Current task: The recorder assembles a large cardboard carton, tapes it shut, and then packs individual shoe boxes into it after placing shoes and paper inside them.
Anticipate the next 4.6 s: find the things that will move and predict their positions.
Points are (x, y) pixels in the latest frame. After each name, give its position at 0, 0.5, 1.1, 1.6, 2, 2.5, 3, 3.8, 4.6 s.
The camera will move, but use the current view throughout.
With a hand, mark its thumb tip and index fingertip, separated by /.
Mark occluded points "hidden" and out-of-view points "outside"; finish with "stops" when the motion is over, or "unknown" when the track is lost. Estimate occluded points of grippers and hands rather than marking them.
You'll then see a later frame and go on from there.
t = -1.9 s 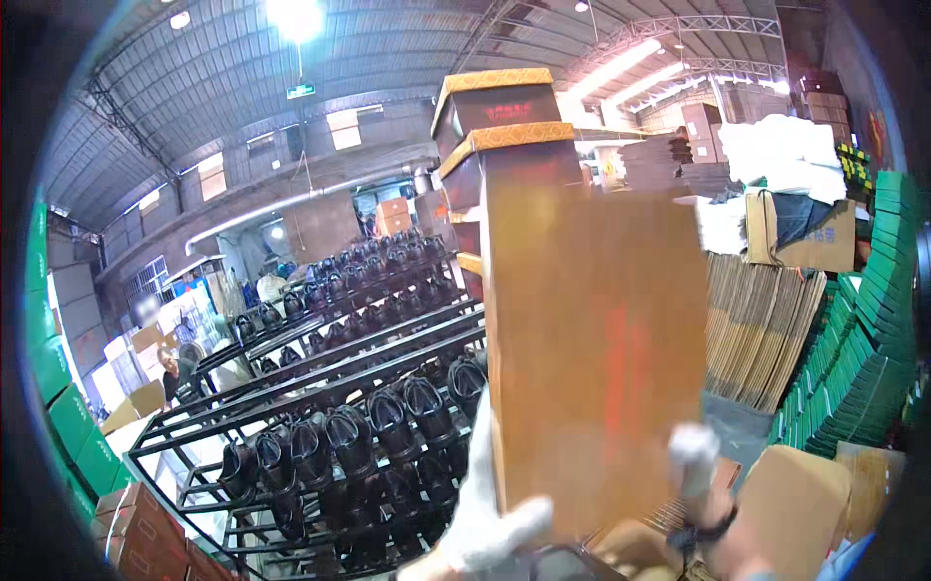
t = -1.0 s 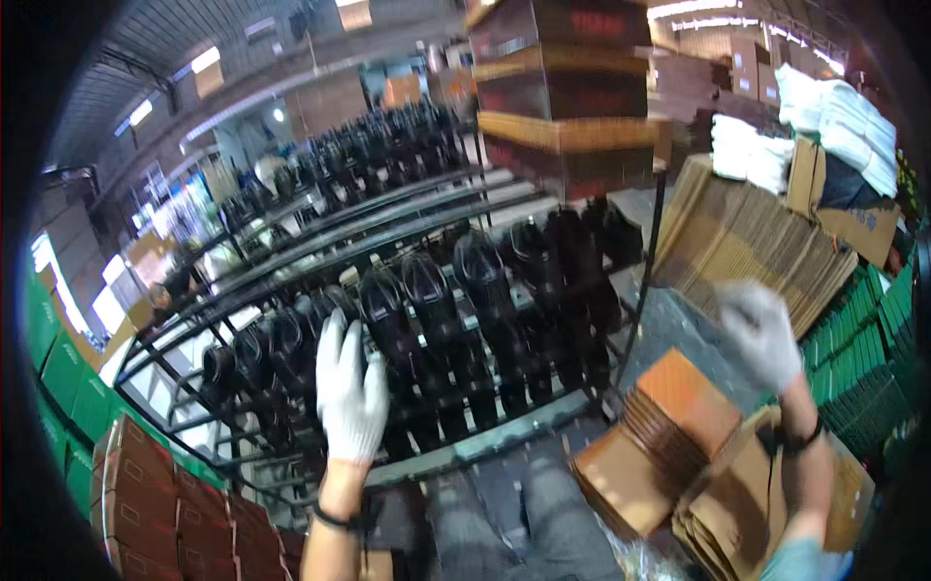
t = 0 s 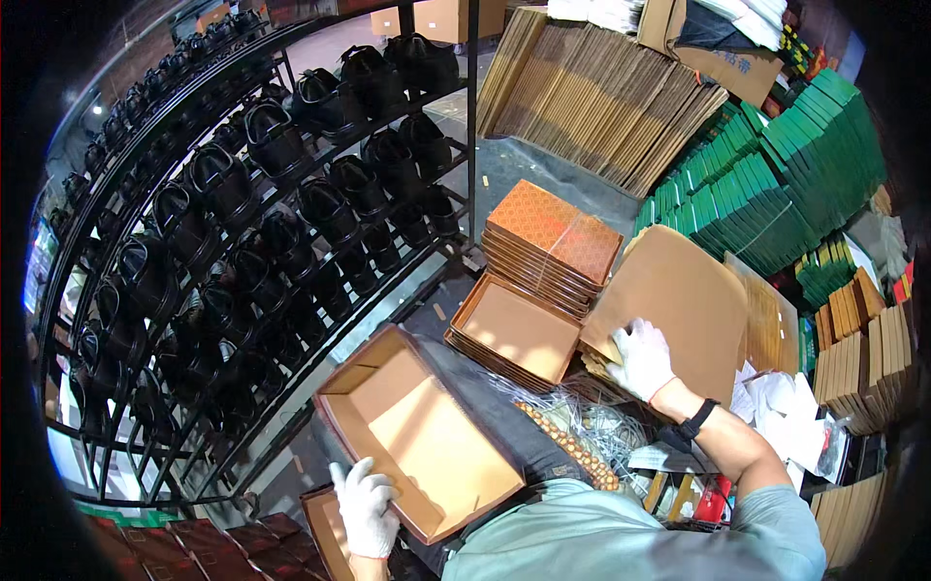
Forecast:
brown shoe box base: (417, 433) (344, 426) (344, 426) (403, 442) (417, 425) (423, 416) hidden hidden hidden
brown shoe box base: (327, 530) (327, 530) (327, 530) (327, 530) (327, 530) (327, 530) (327, 530) (331, 539) (414, 425)
orange patterned box lid: (516, 328) (516, 328) (516, 328) (516, 328) (516, 328) (530, 315) (421, 442) (364, 391) (364, 391)
tan cloth shoe bag: (672, 312) (504, 318) (379, 415) (391, 440) (368, 422) (405, 431) hidden hidden hidden
pair of black leather shoes: (396, 73) (396, 73) (410, 109) (399, 303) (461, 418) (445, 400) hidden hidden hidden
left hand: (385, 499)/(393, 498) (495, 366)/(480, 356) (326, 464)/(339, 466) (464, 430)/(444, 411) (437, 428)/(408, 399) (420, 451)/(373, 415) (378, 437)/(381, 406) (361, 540)/(351, 535) (342, 475)/(348, 442)
right hand: (612, 360)/(621, 337) (452, 255)/(452, 261) (438, 98)/(429, 91) (482, 349)/(463, 332) (416, 363)/(394, 344) (577, 334)/(579, 334) (445, 397)/(433, 321) (572, 344)/(574, 323) (658, 298)/(654, 307)

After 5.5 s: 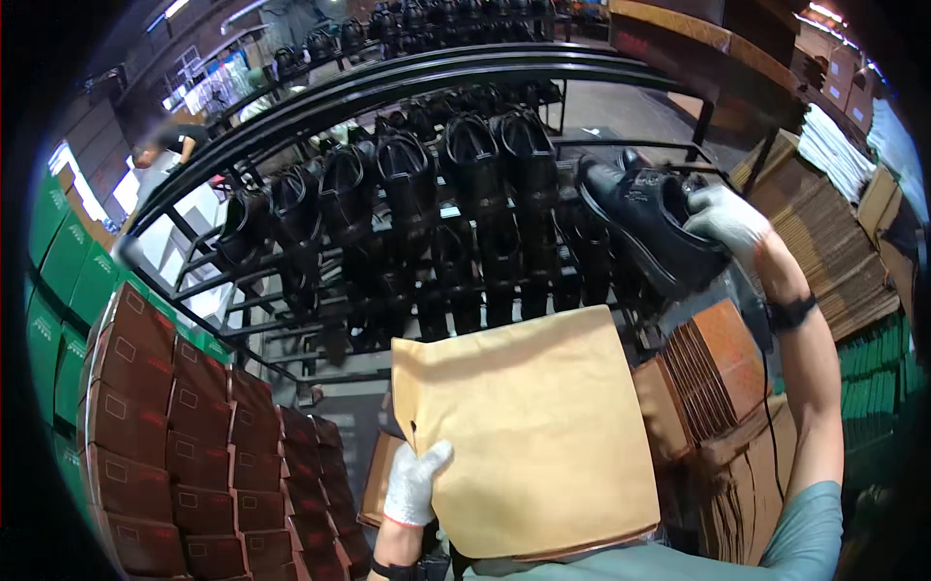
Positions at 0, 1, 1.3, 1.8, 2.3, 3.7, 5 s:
brown shoe box base: hidden (538, 461) (545, 455) hidden hidden hidden (627, 63)
brown shoe box base: (567, 552) (540, 457) (545, 455) (504, 457) hidden hidden hidden
brown shoe box base: (383, 476) (383, 476) (383, 476) (383, 476) (383, 476) (409, 470) (539, 463)
orange patterned box lid: (658, 407) (658, 407) (658, 419) (589, 450) (605, 444) hidden hidden
tan cloth shoe bag: (527, 436) (525, 480) (536, 484) hidden hidden hidden hidden
tan cloth shoe bag: hidden (772, 478) (772, 478) (772, 478) (772, 478) (771, 476) (742, 456)
pair of black leather shoes: (650, 221) (574, 448) (578, 447) hidden hidden hidden hidden
left hand: (447, 449)/(447, 425) (542, 437)/(533, 384) (529, 454)/(523, 403) (535, 535)/(484, 472) (557, 387)/(530, 341) (430, 474)/(406, 463) (482, 490)/(495, 489)
right hand: (691, 241)/(682, 236) (622, 376)/(630, 357) (647, 471)/(651, 467) (661, 500)/(668, 457) (650, 398)/(660, 338) (765, 470)/(773, 459) (758, 424)/(751, 417)

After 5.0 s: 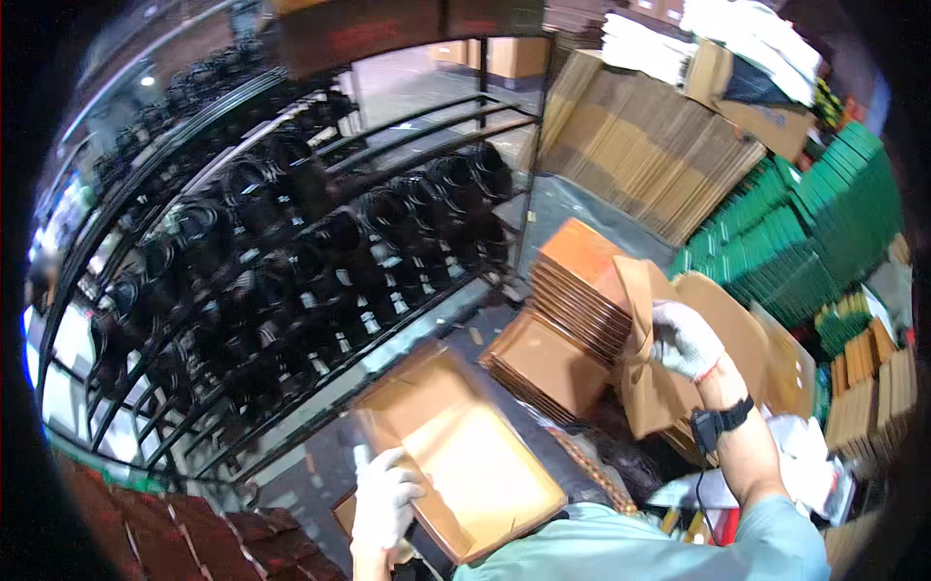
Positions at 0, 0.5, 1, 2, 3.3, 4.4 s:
brown shoe box base: (458, 450) (525, 504) (525, 504) (467, 438) hidden hidden
brown shoe box base: (349, 516) (349, 516) (349, 516) (349, 516) (365, 521) (485, 437)
orange patterned box lid: (548, 363) (548, 363) (551, 362) (554, 360) (458, 440) hidden
tan cloth shoe bag: (652, 349) (441, 420) (391, 462) (455, 457) hidden hidden
pair of black leather shoes: (274, 186) (266, 191) (403, 339) (483, 410) hidden hidden
left hand: (411, 501)/(421, 495) (407, 450)/(411, 443) (356, 486)/(359, 478) (467, 439)/(438, 400) (387, 507)/(390, 507) (385, 450)/(394, 420)
right hand: (651, 312)/(639, 309) (266, 179)/(290, 164) (468, 374)/(457, 335) (583, 403)/(585, 402) (559, 377)/(559, 358) (698, 317)/(693, 319)

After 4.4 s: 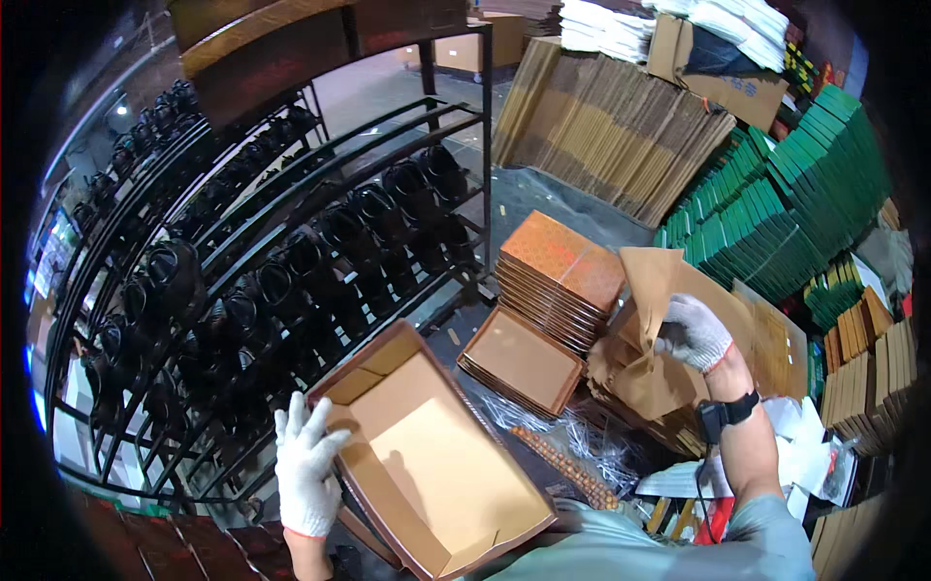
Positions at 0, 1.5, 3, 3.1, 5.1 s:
brown shoe box base: (429, 450) (338, 499) hidden hidden hidden
brown shoe box base: hidden (330, 549) (330, 549) (330, 549) (355, 531)
orange patterned box lid: (522, 359) (522, 359) (452, 441) (453, 447) hidden
tan cloth shoe bag: (655, 334) (356, 459) hidden hidden hidden
tan cloth shoe bag: hidden (669, 369) (669, 369) (669, 369) (659, 351)
pair of black leather shoes: (160, 293) (339, 410) hidden hidden hidden
left hand: (342, 465)/(347, 437) (494, 489)/(466, 454) (410, 524)/(370, 491) (326, 438)/(322, 399) (379, 526)/(377, 523)
right hand: (659, 308)/(655, 310) (348, 397)/(336, 382) (494, 490)/(475, 390) (408, 404)/(394, 328) (609, 367)/(611, 360)

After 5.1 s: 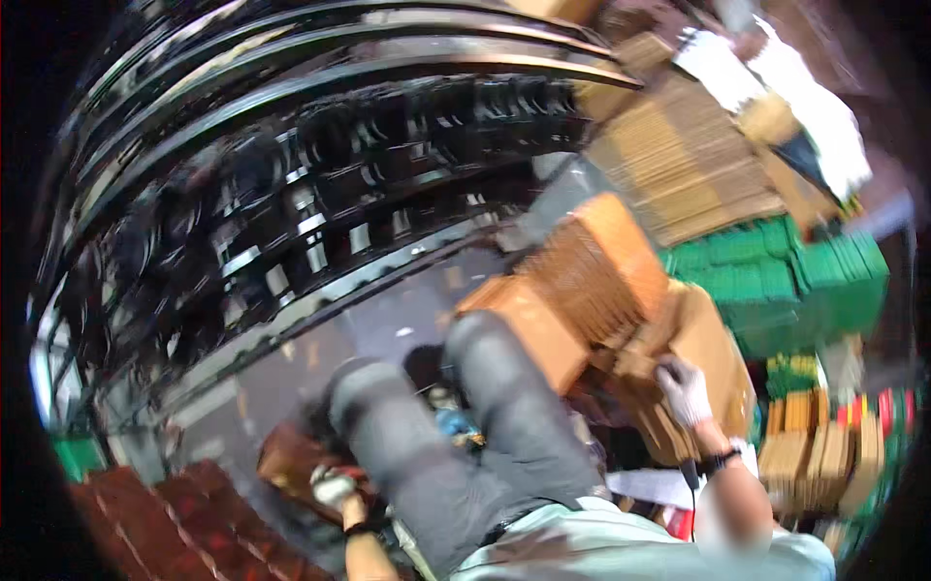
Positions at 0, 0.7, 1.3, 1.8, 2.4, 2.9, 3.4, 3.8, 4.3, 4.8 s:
brown shoe box base: (298, 462) (484, 419) hidden hidden (491, 417) (486, 418) (463, 417) (537, 433) (887, 418) hidden
orange patterned box lid: (531, 327) (531, 327) (531, 327) (531, 327) (531, 327) (547, 322) (573, 306) (498, 388) (443, 330) hidden
tan cloth shoe bag: (691, 370) (706, 363) (493, 375) (440, 393) (474, 406) (499, 454) (474, 445) hidden hidden hidden
pair of black leather shoes: hidden hidden hidden hidden (552, 322) (531, 403) (516, 397) hidden hidden hidden
left hand: (334, 466)/(331, 461) (465, 484)/(490, 468) (447, 421)/(423, 427) (376, 432)/(390, 444) (560, 422)/(501, 392) (510, 399)/(491, 348) (473, 499)/(410, 467) (481, 394)/(453, 335) (432, 363)/(409, 334) unknown
right hand: (667, 373)/(666, 366) (721, 361)/(718, 369) unknown

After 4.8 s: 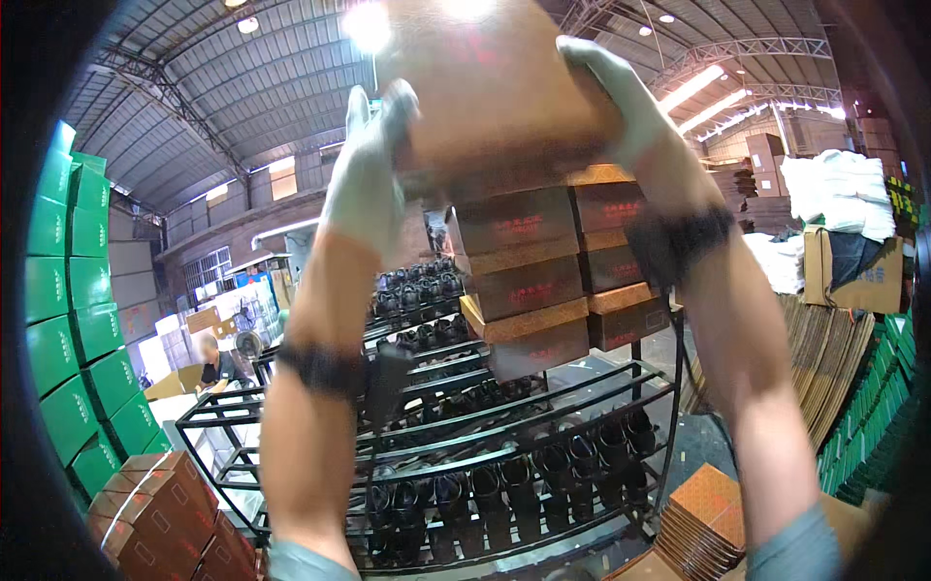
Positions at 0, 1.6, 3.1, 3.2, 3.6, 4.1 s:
bundle of nested brown box bases: (145, 516) (146, 575) outside outside outside outside
white plastic strap: (134, 494) hidden outside (310, 570) (559, 554) hidden
right hand: (573, 111)/(564, 49) (242, 488)/(237, 500) (340, 567)/(336, 567) (333, 560)/(330, 560) (603, 549)/(599, 549) unknown

